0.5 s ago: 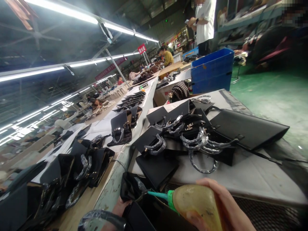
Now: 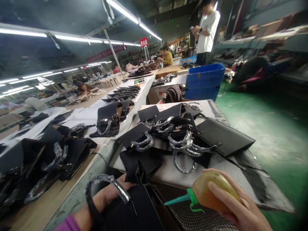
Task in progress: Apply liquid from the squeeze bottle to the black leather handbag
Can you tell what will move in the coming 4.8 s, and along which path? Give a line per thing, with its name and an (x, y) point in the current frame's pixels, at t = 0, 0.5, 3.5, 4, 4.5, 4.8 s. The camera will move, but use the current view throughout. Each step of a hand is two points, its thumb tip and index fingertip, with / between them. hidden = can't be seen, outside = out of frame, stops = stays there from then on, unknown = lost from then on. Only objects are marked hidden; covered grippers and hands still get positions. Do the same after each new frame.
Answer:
amber squeeze bottle with green nozzle: (212, 192) (199, 181) (216, 216) (221, 219) (214, 216) (202, 214)
black leather handbag with plastic-wrapped handles: (132, 210) (144, 211) hidden hidden (146, 225) (146, 225)
left hand: (140, 188)/(140, 181) (151, 183)/(151, 178) unknown
right hand: (214, 180)/(207, 176) (195, 178)/(197, 166) (206, 220)/(203, 200) (215, 220)/(207, 202) (207, 213)/(208, 199) (197, 214)/(197, 199)

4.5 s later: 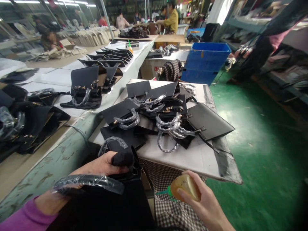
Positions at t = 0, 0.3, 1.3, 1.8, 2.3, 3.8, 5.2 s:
amber squeeze bottle with green nozzle: (184, 188) (174, 185) (175, 191) (175, 190) (186, 179) (176, 186) (176, 197)
black leather handbag with plastic-wrapped handles: (118, 200) (117, 201) (113, 215) (113, 216) hidden (113, 205) (113, 210)
left hand: (129, 172)/(132, 169) (127, 179)/(133, 176) (121, 215)/(122, 215) (117, 218)/(115, 217) unknown
right hand: (179, 186)/(181, 174) (169, 186)/(172, 173) (171, 192)/(170, 181) (173, 189)/(171, 179) (184, 176)/(187, 169) (172, 186)/(174, 174) (172, 188)/(172, 191)

